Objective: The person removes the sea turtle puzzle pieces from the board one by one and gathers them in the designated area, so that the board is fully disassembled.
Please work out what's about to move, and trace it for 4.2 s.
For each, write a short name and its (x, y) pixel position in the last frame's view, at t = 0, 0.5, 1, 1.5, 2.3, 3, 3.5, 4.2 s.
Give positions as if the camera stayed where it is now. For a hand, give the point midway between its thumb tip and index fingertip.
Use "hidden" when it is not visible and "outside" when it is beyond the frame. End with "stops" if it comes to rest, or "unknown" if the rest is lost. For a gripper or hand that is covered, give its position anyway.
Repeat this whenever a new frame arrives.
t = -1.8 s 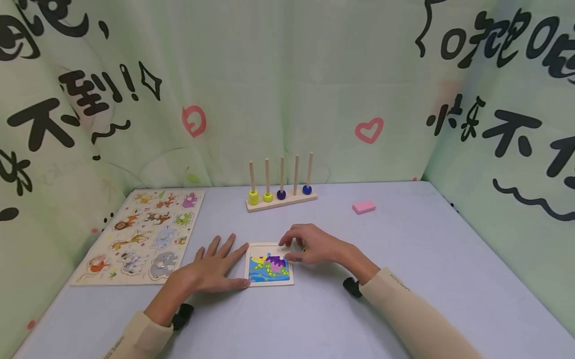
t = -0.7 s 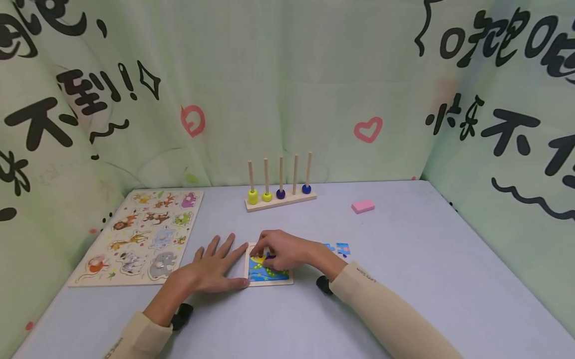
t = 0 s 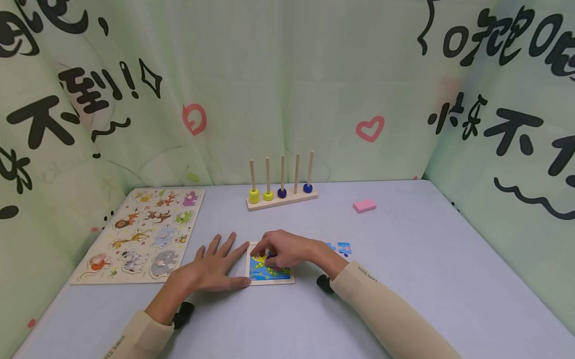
blue and yellow turtle neck puzzle piece: (257, 262) (257, 262) (258, 261) (258, 258) (264, 255) (300, 259) (309, 262) (310, 263)
right hand: (267, 259) (267, 258) (266, 257) (265, 254) (273, 249) (307, 251) (317, 256) (318, 257)

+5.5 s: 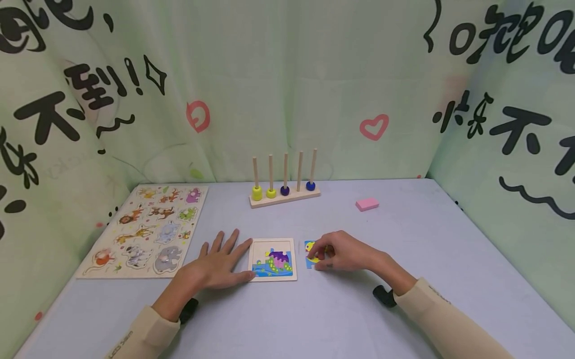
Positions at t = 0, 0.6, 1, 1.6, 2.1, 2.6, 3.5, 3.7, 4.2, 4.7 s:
right hand: (321, 262) (315, 258) (288, 254) (278, 259) (279, 260) (278, 260) (278, 260) stops

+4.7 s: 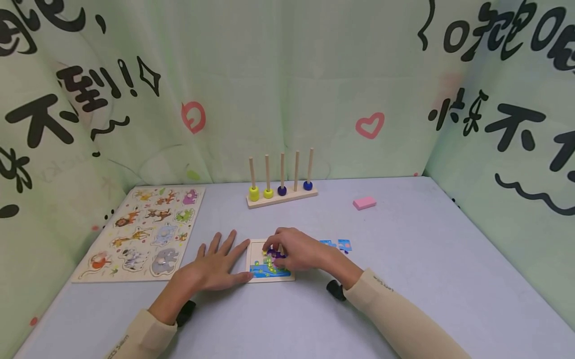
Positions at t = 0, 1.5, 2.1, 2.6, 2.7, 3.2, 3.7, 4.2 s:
purple and green turtle body puzzle piece: (271, 256) (320, 257) (331, 258) stops
right hand: (276, 256) (328, 256) (338, 256) (339, 260) (339, 260) (339, 260) (339, 260) (325, 258)

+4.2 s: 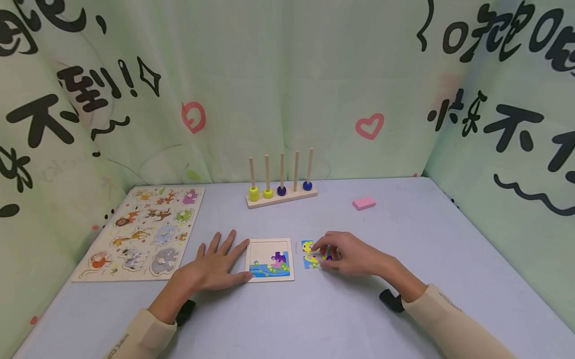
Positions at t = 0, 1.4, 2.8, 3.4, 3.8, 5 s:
purple and blue turtle shell puzzle piece: (281, 258) (281, 257) (281, 257) (281, 256) (282, 256) (336, 257)
right hand: (324, 258) (288, 259) (288, 259) (288, 258) (289, 257) (344, 257)

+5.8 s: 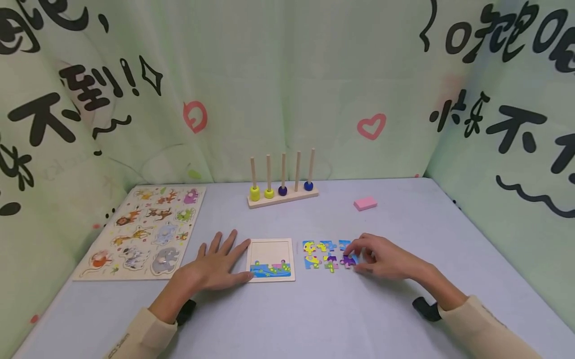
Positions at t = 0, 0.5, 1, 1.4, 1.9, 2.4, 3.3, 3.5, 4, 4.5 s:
right hand: (355, 261) (355, 261) (355, 262) (354, 262) (354, 261) (353, 259) (286, 264) (273, 265) (265, 271) (266, 271)

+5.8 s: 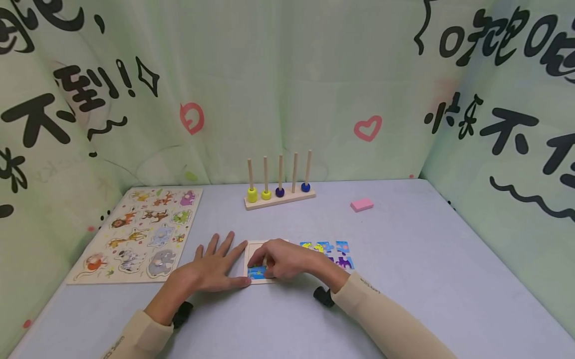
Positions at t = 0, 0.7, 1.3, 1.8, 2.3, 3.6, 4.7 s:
blue water corner puzzle piece: (256, 273) (256, 272) (256, 271) (256, 271) (262, 266) (313, 283) (313, 282)
right hand: (266, 268) (266, 269) (264, 267) (264, 266) (271, 261) (321, 278) (320, 278)

